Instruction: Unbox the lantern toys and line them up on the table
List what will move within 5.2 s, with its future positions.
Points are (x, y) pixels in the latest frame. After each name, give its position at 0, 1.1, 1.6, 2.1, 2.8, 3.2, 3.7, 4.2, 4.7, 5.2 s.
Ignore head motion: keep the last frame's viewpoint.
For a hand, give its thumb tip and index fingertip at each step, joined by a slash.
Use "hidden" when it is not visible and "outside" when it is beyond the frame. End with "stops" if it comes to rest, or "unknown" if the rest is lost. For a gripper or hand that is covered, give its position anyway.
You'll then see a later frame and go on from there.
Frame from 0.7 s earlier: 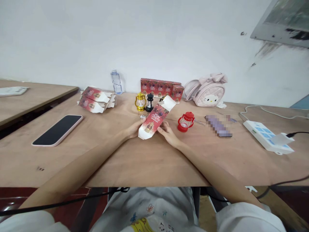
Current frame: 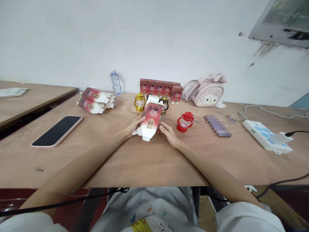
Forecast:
red cardboard lantern box: (151, 119) (155, 120) (116, 106) (85, 95) (86, 104) (93, 110) stops
red toy lantern: (185, 122) (185, 122) (185, 122) (185, 122) (185, 122) (185, 122) (183, 120) (162, 128) (155, 121) (150, 122)
left hand: (146, 117)/(149, 117) (155, 128)/(158, 117) unknown
right hand: (159, 126)/(155, 125) (159, 130)/(151, 121) (156, 129)/(156, 118) (155, 129)/(154, 121) (163, 128)/(161, 118) (175, 122)/(176, 111) (177, 120)/(177, 112) (165, 125)/(168, 117) (163, 125)/(162, 126) (168, 120)/(167, 124)

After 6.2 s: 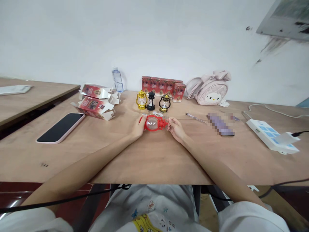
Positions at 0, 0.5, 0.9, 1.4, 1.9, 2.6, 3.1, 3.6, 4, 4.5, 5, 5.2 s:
red toy lantern: (153, 123) (153, 123) (153, 122) (153, 124) (153, 124) (152, 123) (151, 122) (151, 124) (150, 119) (141, 117) (147, 121) (146, 122)
small white battery cover: hidden hidden hidden hidden hidden hidden hidden hidden hidden (141, 116) (153, 126) hidden
right hand: (168, 118)/(168, 121) (168, 118)/(168, 121) (168, 118)/(168, 121) (165, 121)/(167, 123) (165, 121)/(167, 124) (165, 121)/(168, 124) (162, 123)/(167, 124) (163, 121)/(167, 125) (177, 113)/(177, 115) (175, 120)/(173, 118) (166, 124)/(166, 114) (155, 130)/(155, 122)

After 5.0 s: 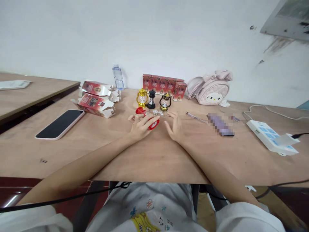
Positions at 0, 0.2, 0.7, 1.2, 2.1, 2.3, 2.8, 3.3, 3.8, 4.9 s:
left hand: (153, 123)/(158, 117) (153, 124)/(157, 115) (156, 128)/(159, 119) (157, 128)/(158, 121) (156, 127)/(159, 119) (157, 127)/(159, 118) (150, 123)/(152, 114) (151, 123)/(153, 115) (152, 123)/(153, 116) (156, 126)/(157, 118)
right hand: (166, 123)/(166, 113) (155, 129)/(155, 121) (156, 128)/(157, 128) (158, 126)/(157, 127) (159, 125)/(157, 125) (159, 124)/(158, 125) (171, 117)/(171, 118) (177, 115)/(176, 116) (163, 121)/(161, 121) (154, 126)/(154, 126)

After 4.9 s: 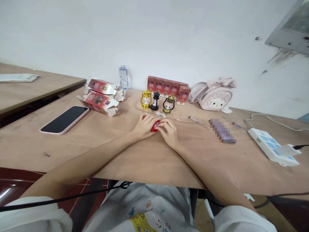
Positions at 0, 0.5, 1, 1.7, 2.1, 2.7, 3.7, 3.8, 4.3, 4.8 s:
small button battery: hidden hidden hidden hidden hidden hidden (166, 151) (166, 151) (166, 151) (160, 147)
small white battery cover: (157, 126) (157, 125) (157, 125) (156, 124) (156, 124) (156, 125) hidden hidden (178, 118) (178, 118)
right hand: (157, 127)/(157, 127) (156, 128)/(157, 125) (157, 125)/(159, 122) (156, 127)/(155, 120) (155, 127)/(154, 120) (158, 126)/(154, 120) (179, 116)/(177, 116) (179, 116)/(178, 116) (163, 136)/(160, 132) (161, 150)/(162, 148)

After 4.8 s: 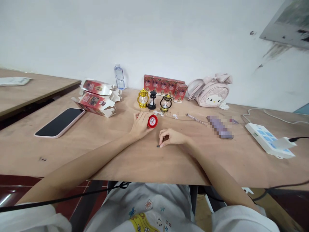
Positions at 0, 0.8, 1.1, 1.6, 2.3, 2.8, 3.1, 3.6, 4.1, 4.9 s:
red toy lantern: (149, 120) (150, 122) (150, 122) (151, 122) (153, 123) (154, 125) (154, 125) stops
small button battery: (158, 146) (158, 132) (160, 127) (160, 127) (161, 124) (160, 124) stops
left hand: (155, 124)/(154, 114) (156, 126)/(156, 116) (157, 126)/(156, 116) (156, 126)/(156, 117) (156, 128)/(158, 116) (157, 131)/(160, 117) (158, 132)/(161, 117) (158, 133)/(161, 119) stops
right hand: (159, 149)/(160, 146) (158, 133)/(157, 132) (162, 128)/(160, 125) (162, 126)/(161, 124) (161, 125)/(161, 122) (162, 126)/(159, 123) (162, 126)/(158, 123) (162, 126)/(162, 128) (161, 127)/(162, 128) (163, 125)/(160, 126)

